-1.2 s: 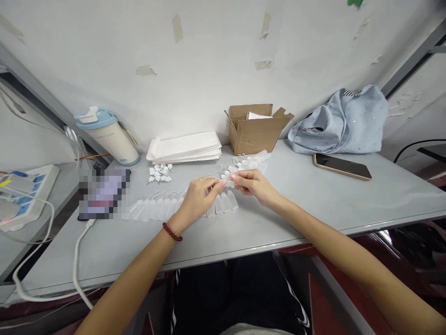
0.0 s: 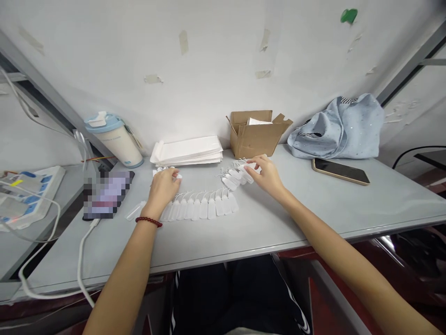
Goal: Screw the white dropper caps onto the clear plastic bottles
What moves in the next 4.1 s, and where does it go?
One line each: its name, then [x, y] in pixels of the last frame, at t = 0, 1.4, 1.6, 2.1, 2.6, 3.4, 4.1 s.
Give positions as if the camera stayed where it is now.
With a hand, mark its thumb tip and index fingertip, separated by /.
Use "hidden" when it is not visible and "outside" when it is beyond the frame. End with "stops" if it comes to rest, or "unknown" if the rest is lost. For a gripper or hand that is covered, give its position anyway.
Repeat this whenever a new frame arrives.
clear plastic bottle: [233, 202] [234, 191] [229, 182] [228, 185] [230, 191] stops
white dropper cap: hidden [209, 182] [213, 185] [220, 186] [225, 190] stops
left hand: [179, 179]/[181, 173] [212, 185]/[211, 183] [218, 187]/[216, 186] [223, 186]/[227, 186] [227, 191]/[232, 196] stops
right hand: [246, 167]/[245, 167] [237, 195]/[232, 192] [236, 180]/[232, 184] [229, 181]/[227, 182] stops

